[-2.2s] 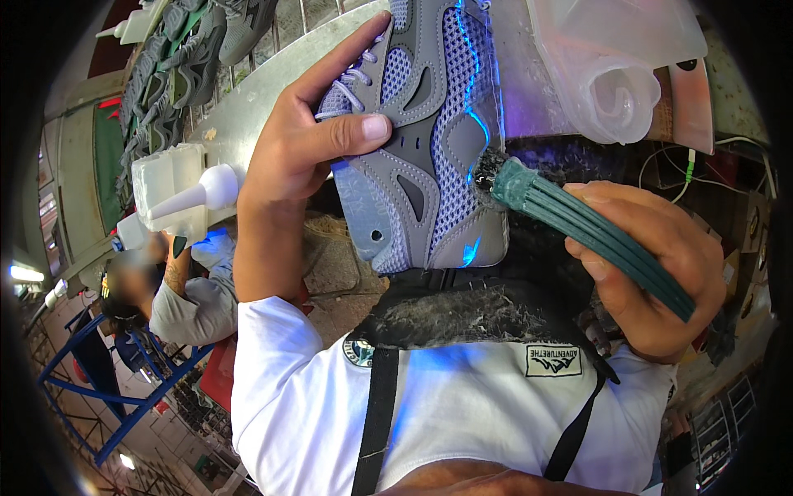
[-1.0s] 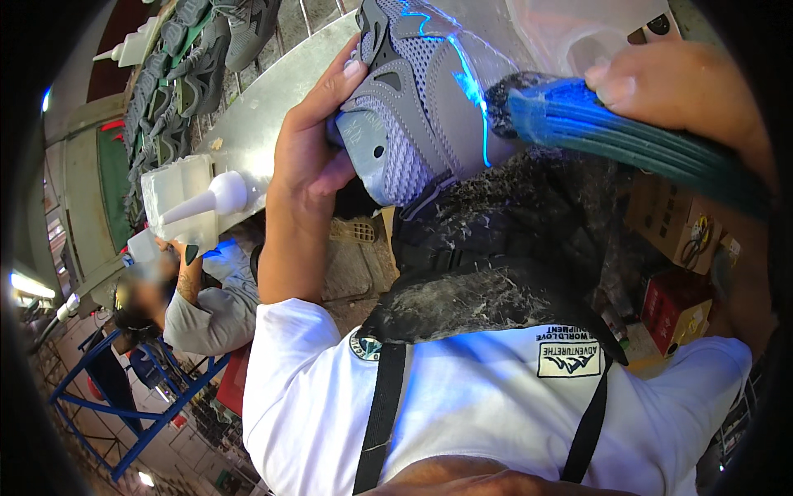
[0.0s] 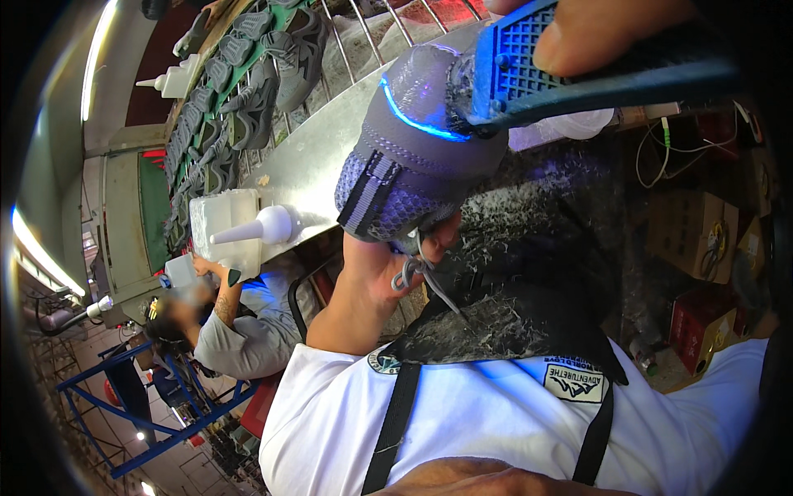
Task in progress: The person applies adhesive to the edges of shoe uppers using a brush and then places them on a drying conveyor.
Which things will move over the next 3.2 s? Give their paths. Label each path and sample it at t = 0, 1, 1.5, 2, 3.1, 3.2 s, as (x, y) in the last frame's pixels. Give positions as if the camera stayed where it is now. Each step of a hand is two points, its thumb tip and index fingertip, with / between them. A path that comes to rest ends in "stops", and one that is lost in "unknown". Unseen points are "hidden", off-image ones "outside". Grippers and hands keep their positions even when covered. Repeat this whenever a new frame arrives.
teal adhesive brush: (582, 74) (558, 91) (593, 96) (638, 1) outside outside
gray mesh shoe upper: (421, 143) (432, 187) (431, 196) (301, 97) (386, 9) (385, 12)
left hand: (377, 171)/(441, 170) (446, 214)/(459, 260) (433, 203)/(474, 233) (285, 111)/(289, 59) outside outside
right hand: (577, 94)/(530, 76) (587, 103)/(540, 95) (617, 95)/(576, 77) unknown

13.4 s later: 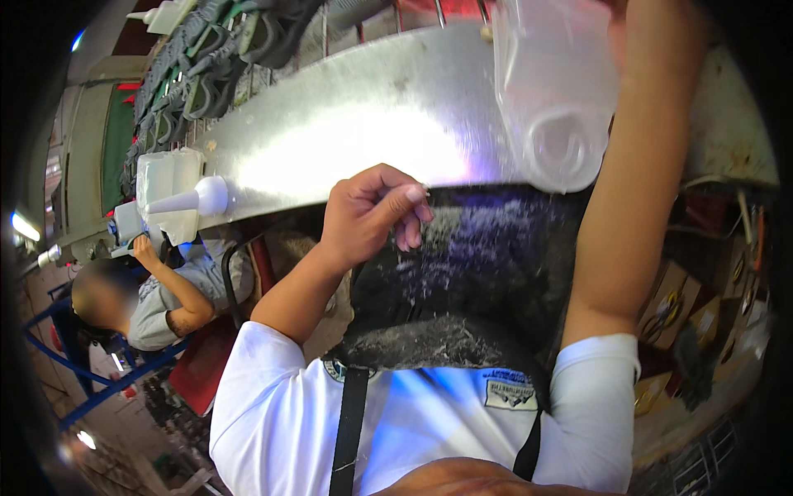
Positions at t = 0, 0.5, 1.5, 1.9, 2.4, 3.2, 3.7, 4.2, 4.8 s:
teal adhesive brush: hidden outside hidden hidden hidden hidden hidden (655, 136) (619, 160)
gray mesh shoe upper: (213, 82) (213, 82) (213, 82) (213, 82) (213, 82) (213, 82) (207, 58) (209, 91) (288, 96)
left hand: (413, 188)/(418, 193) outside (378, 1)/outside outside outside outside (244, 17)/(212, 16) (172, 99)/(188, 31) (317, 152)/(222, 46)

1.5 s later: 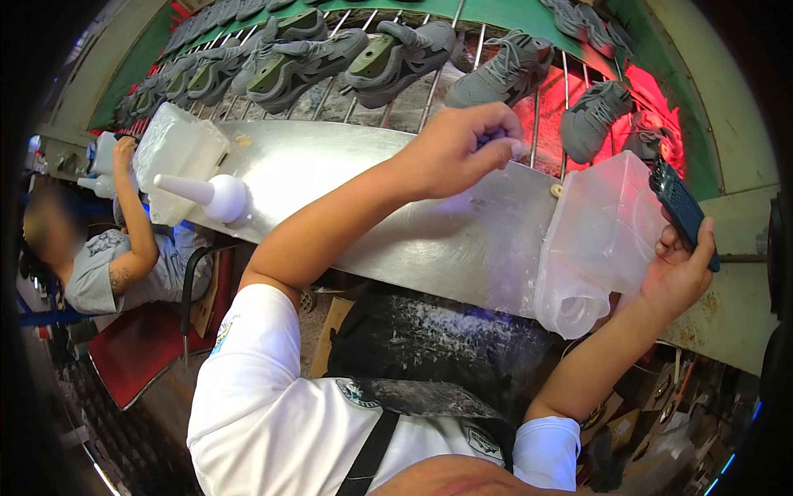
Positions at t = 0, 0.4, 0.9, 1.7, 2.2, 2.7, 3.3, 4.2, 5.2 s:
teal adhesive brush: (683, 213) (683, 212) (682, 214) (685, 221) (681, 212) (627, 319) (595, 317) (600, 332) (582, 315)
gray mesh shoe upper: (304, 68) (304, 68) (304, 68) (304, 68) (307, 59) (468, 221) (476, 236) (403, 191) (449, 199)
left hand: (517, 153)/(513, 143) (523, 141)/(525, 137) (439, 47)/(441, 50) (386, 28)/outside (345, 32)/(317, 6) (375, 151)/(388, 59) (439, 266)/(426, 123) (384, 225)/(397, 210) (416, 215)/(441, 187)
right hand: (710, 221)/(685, 212) (710, 220)/(684, 208) (711, 222)/(685, 210) (714, 234)/(688, 219) (708, 221)/(685, 211) (650, 330)/(645, 302) (595, 308)/(596, 305) (597, 327)/(603, 321) (576, 321)/(583, 305)

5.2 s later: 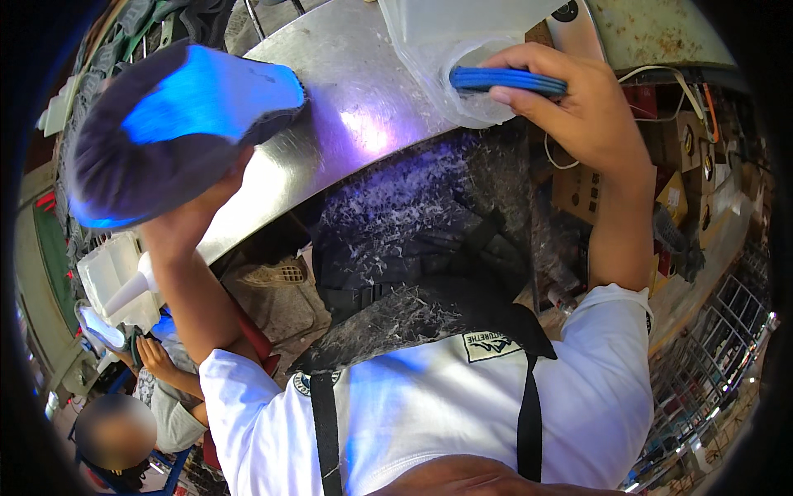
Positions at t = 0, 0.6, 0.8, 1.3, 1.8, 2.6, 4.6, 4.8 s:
teal adhesive brush: (508, 82) (559, 109) (445, 192) (365, 249) (369, 217) (373, 122) (404, 261) (407, 287)
gray mesh shoe upper: (180, 130) (265, 226) (287, 218) (293, 216) (291, 212) (296, 206) (299, 210) (296, 216)
left hand: (233, 148)/(206, 113) (176, 191)/(210, 147) (259, 244)/(243, 212) (288, 233)/(254, 250) (290, 237)/(256, 253) (300, 242)/(275, 272) (295, 232)/(287, 248) (292, 229)/(280, 238)
right hand: (503, 95)/(500, 70) (593, 115)/(570, 106) (496, 166)/(456, 164) (394, 262)/(367, 223) (375, 224)/(364, 189) (364, 140)/(363, 109) (412, 270)/(396, 240) (413, 299)/(404, 264)

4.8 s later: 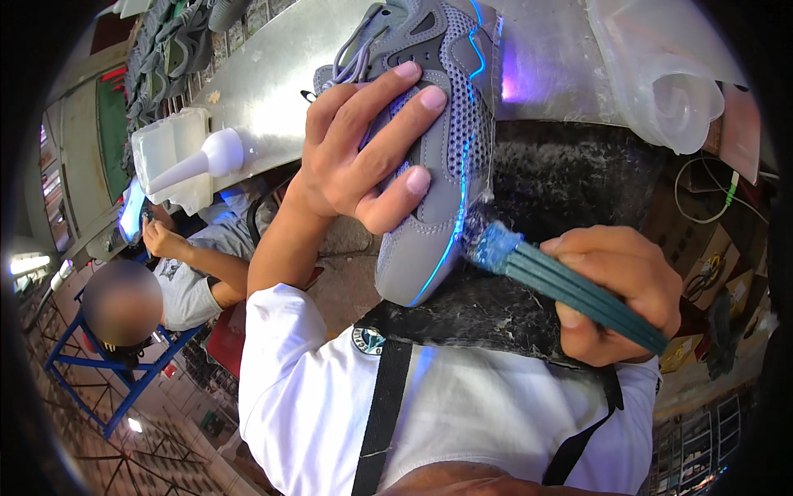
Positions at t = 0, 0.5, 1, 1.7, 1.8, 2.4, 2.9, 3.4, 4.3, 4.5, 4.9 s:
teal adhesive brush: (564, 283) (606, 147) (643, 168) (613, 353) (606, 371) (746, 388) hidden hidden (606, 72) (589, 68) (552, 79)
gray mesh shoe upper: (431, 139) (449, 148) (450, 147) (477, 151) (480, 141) (572, 67) (526, 2) outside (416, 16) (414, 19) (397, 26)
left hand: (429, 153)/(427, 159) (438, 111)/(423, 80) (440, 108)/(435, 76) (451, 94)/(461, 40) (456, 92)/(469, 25) (508, 76)/outside (461, 90)/outside (427, 80)/outside (428, 47)/outside (418, 39)/outside (411, 37)/outside
right hand: (562, 297)/(573, 256) (629, 202)/(598, 161) (661, 197)/(644, 132) (607, 398)/(636, 319) (596, 422)/(636, 339) unknown

